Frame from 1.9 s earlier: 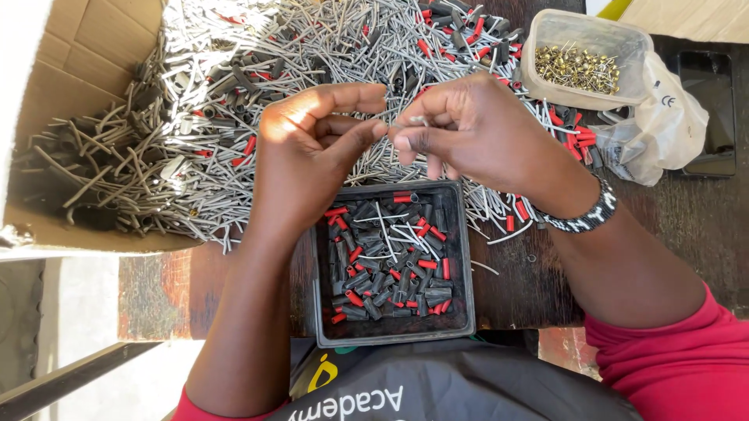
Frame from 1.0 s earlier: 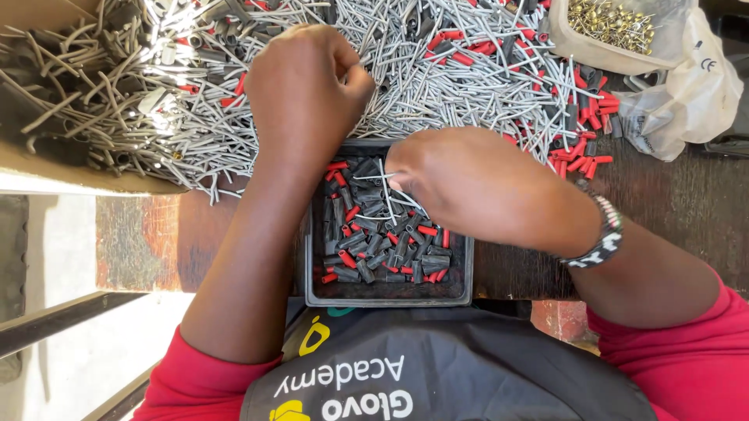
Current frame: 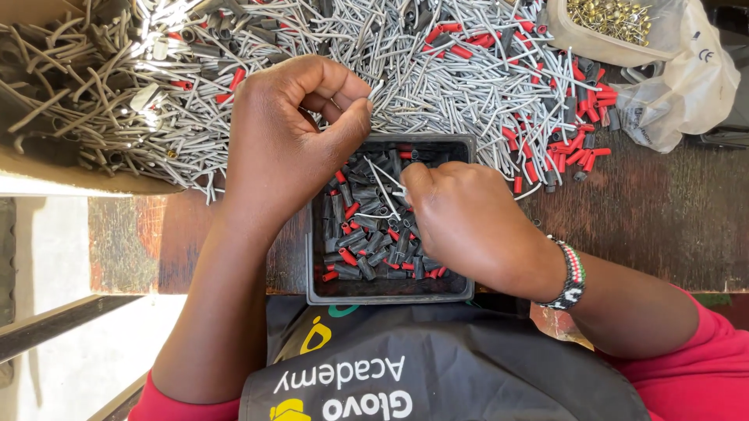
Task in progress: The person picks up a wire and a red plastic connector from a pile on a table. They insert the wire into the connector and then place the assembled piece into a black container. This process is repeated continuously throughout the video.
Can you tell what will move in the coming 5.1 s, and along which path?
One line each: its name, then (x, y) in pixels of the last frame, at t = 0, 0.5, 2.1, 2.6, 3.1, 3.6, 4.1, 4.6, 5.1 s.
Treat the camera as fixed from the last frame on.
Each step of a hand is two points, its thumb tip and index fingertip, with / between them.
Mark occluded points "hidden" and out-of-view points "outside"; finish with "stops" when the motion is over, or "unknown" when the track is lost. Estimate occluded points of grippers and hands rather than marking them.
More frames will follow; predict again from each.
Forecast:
bunch of short grey wires: (376, 90) (467, 123) hidden hidden hidden hidden hidden hidden hidden
bunch of short grey wires: hidden hidden (392, 204) (392, 204) (392, 204) (412, 214) (411, 202) (421, 148) (463, 88)
left hand: (358, 107)/(367, 104) (470, 108)/(458, 104) (385, 139)/(397, 119) (368, 193)/(382, 194) (382, 193)/(382, 200) (381, 218)/(385, 220) (389, 199)/(398, 199) (419, 156)/(425, 150) (452, 109)/(455, 95)
right hand: (430, 203)/(422, 199) (467, 114)/(464, 135) unknown

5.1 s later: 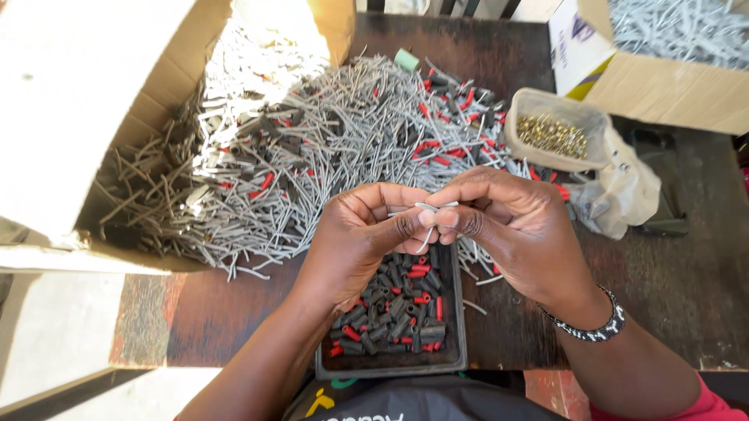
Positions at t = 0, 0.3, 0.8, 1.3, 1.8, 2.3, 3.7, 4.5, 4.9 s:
bunch of short grey wires: (428, 213) (481, 140) hidden hidden hidden hidden hidden hidden hidden
left hand: (428, 216)/(432, 204) (436, 205)/(436, 168) (345, 187)/(330, 162) (337, 183)/(340, 178) (323, 189)/(328, 191) (327, 173)/(333, 161) (351, 141)/(350, 145) (351, 149)/(355, 152) (354, 149)/(356, 150)
right hand: (443, 216)/(435, 206) (502, 134)/(489, 137) (690, 29)/(706, 36) (532, 75)/(528, 75) (402, 164)/(372, 135) (405, 162)/(405, 169) (400, 181)/(373, 168) (394, 185)/(387, 183) (384, 161)/(382, 158)

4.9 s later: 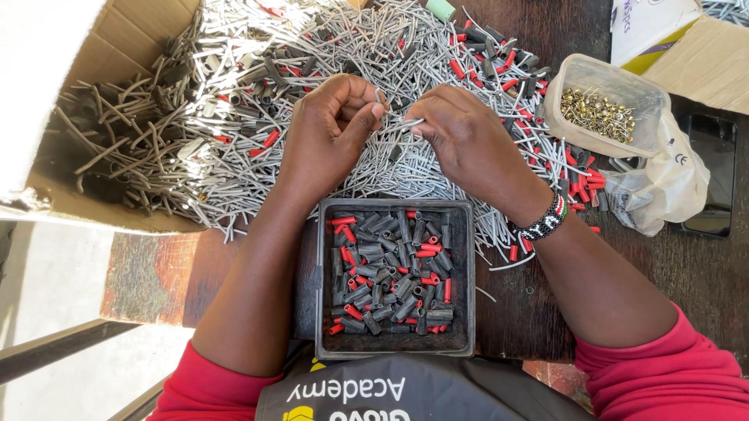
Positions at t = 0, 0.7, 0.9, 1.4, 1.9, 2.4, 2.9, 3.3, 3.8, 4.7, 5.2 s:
bunch of short grey wires: (380, 98) (408, 108) (410, 103) (431, 107) (459, 88) (445, 99) outside hidden hidden hidden hidden
bunch of short grey wires: hidden hidden hidden hidden hidden hidden hidden hidden hidden (482, 111) (474, 123)
left hand: (378, 107)/(380, 108) (400, 116)/(403, 116) (405, 111)/(405, 110) (414, 107)/(401, 107) (442, 156)/(432, 138) (434, 143)/(405, 116) (383, 153)/(378, 130) (384, 158)/(374, 132) (372, 156)/(374, 143) (354, 123)/(354, 132) (359, 141)/(355, 151)
right hand: (412, 124)/(408, 121) (409, 121)/(411, 117) (414, 117)/(410, 108) (423, 114)/(428, 122) (463, 74)/(453, 87) (445, 94)/(449, 102) outside outside (433, 137)/(418, 116) (474, 114)/(476, 113) (515, 126)/(500, 132)

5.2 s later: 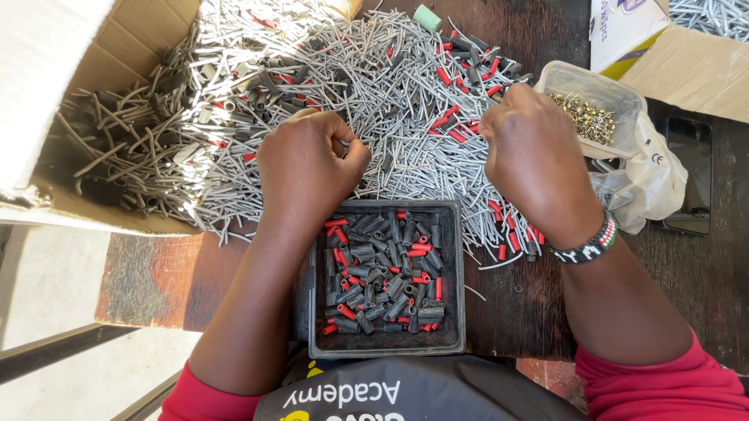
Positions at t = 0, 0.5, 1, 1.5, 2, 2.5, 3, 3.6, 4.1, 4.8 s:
bunch of short grey wires: (461, 128) (453, 139) (445, 151) (435, 137) (426, 123) (476, 118) (457, 103) (446, 93) (439, 86) (447, 91)
left hand: (351, 145)/(348, 155) (361, 148)/(366, 155) (350, 158)/(354, 161) (318, 171)/(318, 183) (356, 141)/(359, 153) (319, 130)/(324, 140) (435, 135)/(427, 129) (392, 94)/(386, 102) (387, 75)/(388, 75) (423, 95)/(417, 106)
right hand: (502, 130)/(488, 137) (456, 143)/(454, 154) (461, 145)/(457, 153) (489, 178)/(490, 192) (444, 131)/(433, 140) (484, 112)/(479, 119) (457, 102)/(446, 118) (414, 94)/(421, 75) (415, 94)/(414, 92) (460, 61)/(448, 75)

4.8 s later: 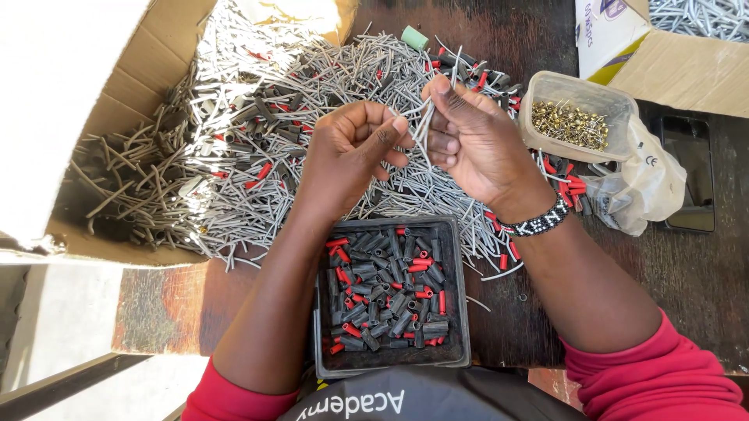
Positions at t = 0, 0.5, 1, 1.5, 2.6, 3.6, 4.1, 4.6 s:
bunch of short grey wires: (428, 117) (424, 135) outside hidden hidden hidden hidden hidden
bunch of short grey wires: hidden hidden hidden hidden (400, 147) (562, 97) hidden hidden
black plastic connector: hidden hidden hidden hidden hidden hidden (385, 130) (391, 191)
left hand: (405, 123)/(401, 133) (410, 132)/(406, 140) (355, 152)/(338, 142) (352, 178)/(349, 152) (384, 165)/(382, 133) (386, 120)/(384, 135) (365, 129)/(373, 120) (372, 197)/(386, 190)
right hand: (438, 89)/(428, 102) (411, 104)/(407, 119) outside outside (418, 165)/(414, 137) (576, 81)/(597, 63) outside (635, 71)/(636, 89)

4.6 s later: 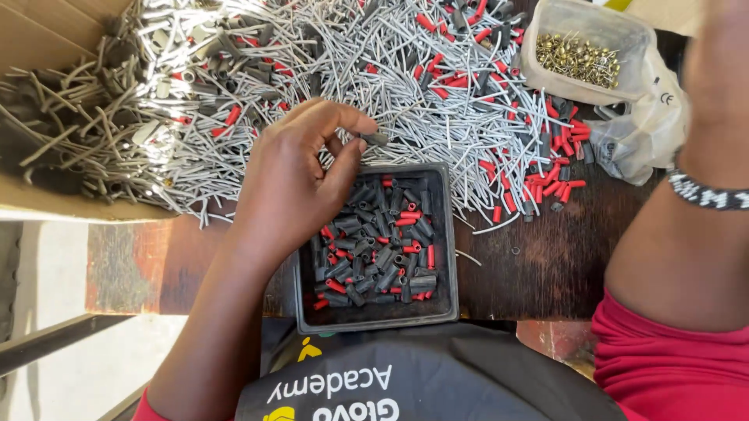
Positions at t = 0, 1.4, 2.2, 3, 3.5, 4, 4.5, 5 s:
black plastic connector: hidden hidden (325, 135) (372, 208) hidden hidden hidden hidden
red plastic connector: hidden (430, 74) (422, 84) (480, 43) hidden hidden hidden hidden
left hand: (353, 145)/(369, 137) (342, 149)/(348, 157) (313, 143)/(309, 146) (360, 211)/(366, 206) (364, 146)/(362, 143) (364, 63)/(366, 49) (376, 75)/(379, 61) (369, 79)/(368, 75)
right hand: outside/(661, 12) (449, 73)/(423, 66) (424, 86)/(428, 75) (484, 42)/(475, 45) (420, 104)/(414, 59) (436, 90)/(428, 91) (433, 62)/(433, 62) (440, 81)/(439, 81)

